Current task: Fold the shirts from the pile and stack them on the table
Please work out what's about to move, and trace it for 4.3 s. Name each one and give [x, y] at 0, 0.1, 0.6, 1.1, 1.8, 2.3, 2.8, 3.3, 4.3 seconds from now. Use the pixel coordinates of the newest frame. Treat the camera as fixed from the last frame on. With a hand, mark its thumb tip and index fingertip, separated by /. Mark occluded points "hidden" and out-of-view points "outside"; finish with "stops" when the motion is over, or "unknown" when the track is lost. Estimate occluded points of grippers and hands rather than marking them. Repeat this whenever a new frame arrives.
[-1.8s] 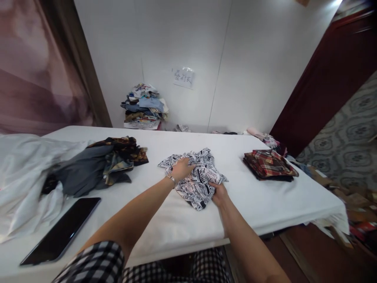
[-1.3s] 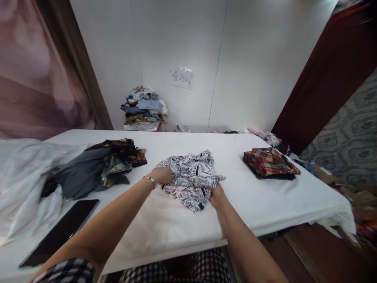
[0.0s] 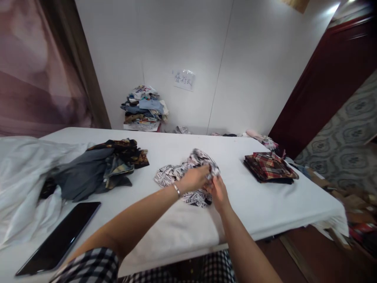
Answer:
black-and-white newspaper-print shirt: [188, 175] [188, 175] [197, 184] [205, 192] [202, 145] [193, 165] [198, 172] [194, 187] [193, 188]
left hand: [206, 179]/[211, 177] [211, 197]/[216, 195] [183, 188]/[181, 185] [200, 180]/[198, 173] [168, 134]/[167, 131] [173, 173]/[175, 167] [169, 161]/[171, 165] [159, 231]/[167, 210] [136, 177]/[134, 179]
right hand: [213, 178]/[211, 173] [213, 178]/[209, 178] [235, 172]/[230, 168] [267, 167]/[262, 160] [271, 142]/[267, 134] [255, 158]/[251, 153] [269, 169]/[266, 164] [263, 190]/[262, 188] [257, 198]/[259, 192]

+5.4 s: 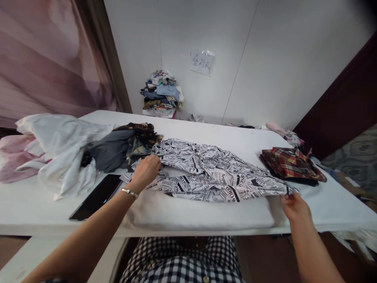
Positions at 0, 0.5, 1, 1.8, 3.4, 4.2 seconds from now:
left hand: [160, 163]/[160, 167] [170, 169]/[173, 167] [194, 162]/[197, 164] unknown

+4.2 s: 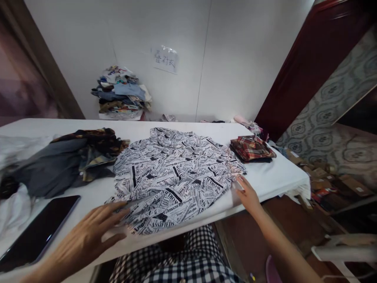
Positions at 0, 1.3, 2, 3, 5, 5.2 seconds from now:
black-and-white newspaper-print shirt: [172, 175] [170, 160] [172, 159] [173, 170] stops
left hand: [121, 228]/[129, 210] [139, 152]/[134, 151] [126, 191]/[126, 187] [118, 195]/[119, 195] unknown
right hand: [236, 189]/[234, 178] [225, 144]/[226, 140] [249, 168]/[246, 165] [206, 157]/[204, 159] [242, 176]/[238, 174] [245, 177]/[241, 176]

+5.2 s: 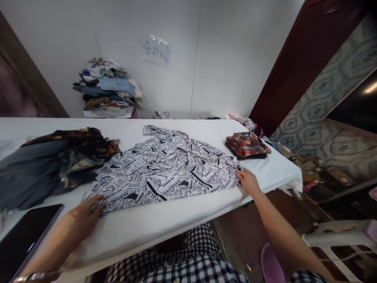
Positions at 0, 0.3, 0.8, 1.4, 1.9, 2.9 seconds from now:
left hand: [102, 201]/[102, 197] [119, 194]/[117, 184] [133, 199]/[132, 186] [134, 197]/[134, 186] [176, 163]/[176, 153] [139, 190]/[139, 189]
right hand: [241, 175]/[237, 174] [230, 168]/[225, 165] [188, 155]/[187, 149] [203, 139]/[208, 145] [195, 168]/[192, 169] [220, 171]/[215, 168]

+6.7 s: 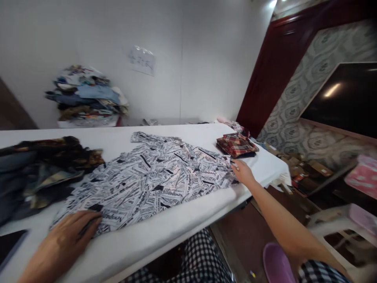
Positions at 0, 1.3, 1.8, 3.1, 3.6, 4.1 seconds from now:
black-and-white newspaper-print shirt: [154, 179] hidden [153, 186] [138, 187] [149, 182] [168, 179]

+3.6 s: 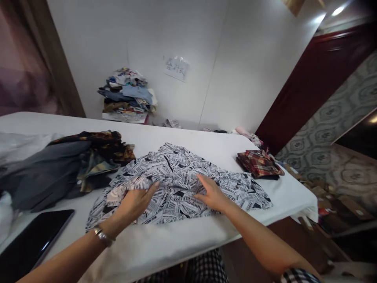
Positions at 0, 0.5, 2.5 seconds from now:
black-and-white newspaper-print shirt: [176, 187] [190, 187] [193, 192]
left hand: [159, 184]/[152, 202] [177, 158]/[178, 152] [166, 199]/[174, 196]
right hand: [194, 196]/[194, 176] [232, 132]/[229, 131] [249, 155]/[244, 154]

